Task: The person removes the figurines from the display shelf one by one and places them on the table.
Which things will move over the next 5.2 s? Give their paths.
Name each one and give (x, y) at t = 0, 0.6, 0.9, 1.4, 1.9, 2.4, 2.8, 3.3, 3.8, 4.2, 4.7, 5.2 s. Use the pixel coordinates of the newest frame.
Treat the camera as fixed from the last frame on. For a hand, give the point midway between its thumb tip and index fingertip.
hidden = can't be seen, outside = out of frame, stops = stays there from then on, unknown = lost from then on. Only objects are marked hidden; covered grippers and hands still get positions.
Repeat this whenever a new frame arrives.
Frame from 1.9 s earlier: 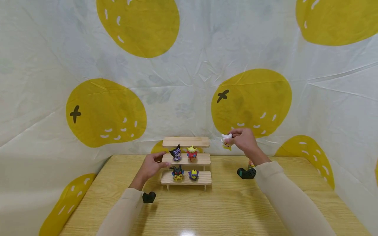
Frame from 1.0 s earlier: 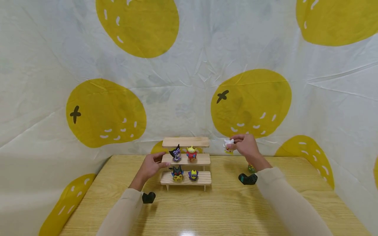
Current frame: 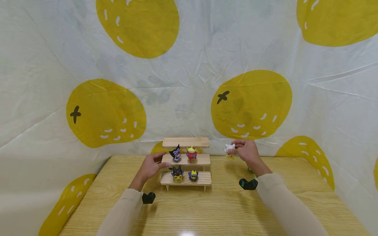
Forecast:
white-hooded yellow figurine: (230, 151) (230, 152) (230, 153) (229, 155) (229, 156) (228, 157) (228, 158) stops
right hand: (233, 147) (233, 149) (233, 150) (233, 152) (233, 154) (232, 155) (232, 157) stops

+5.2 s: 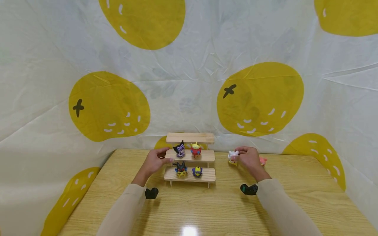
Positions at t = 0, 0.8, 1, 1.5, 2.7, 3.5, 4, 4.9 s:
right hand: (238, 156) (238, 157) (238, 157) (238, 154) (233, 153) (228, 155) (224, 155) (213, 153)

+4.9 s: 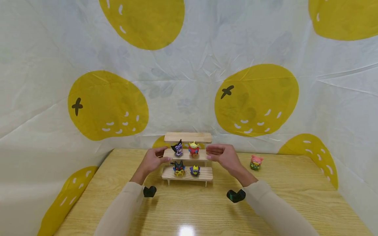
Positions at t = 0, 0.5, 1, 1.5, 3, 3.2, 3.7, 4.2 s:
yellow-green alien figurine in red outfit: (194, 149) (194, 149) (194, 149) (194, 149) (200, 149) (203, 149) (209, 150) (215, 152)
right hand: (211, 152) (205, 152) (201, 151) (196, 149) (202, 149) (204, 150) (211, 150) (217, 152)

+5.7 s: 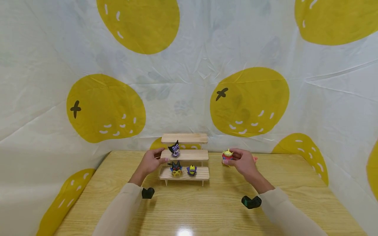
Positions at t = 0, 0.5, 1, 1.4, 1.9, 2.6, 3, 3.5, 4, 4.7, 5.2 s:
yellow-green alien figurine in red outfit: (227, 157) (231, 158) (235, 161) (238, 162) (241, 163) (243, 164) (244, 165) (247, 166) (248, 167) (250, 168) (251, 169)
right hand: (230, 156) (234, 159) (238, 161) (241, 162) (243, 163) (246, 163) (248, 164) (250, 165) (252, 166) (253, 168) (255, 169)

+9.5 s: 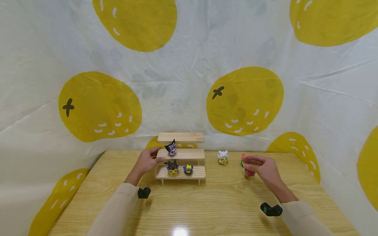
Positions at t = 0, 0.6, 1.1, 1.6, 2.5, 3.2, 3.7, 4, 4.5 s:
right hand: (248, 162) (239, 160) (230, 159) (221, 156) (208, 153) (199, 150) (191, 147) (186, 147) (180, 144)

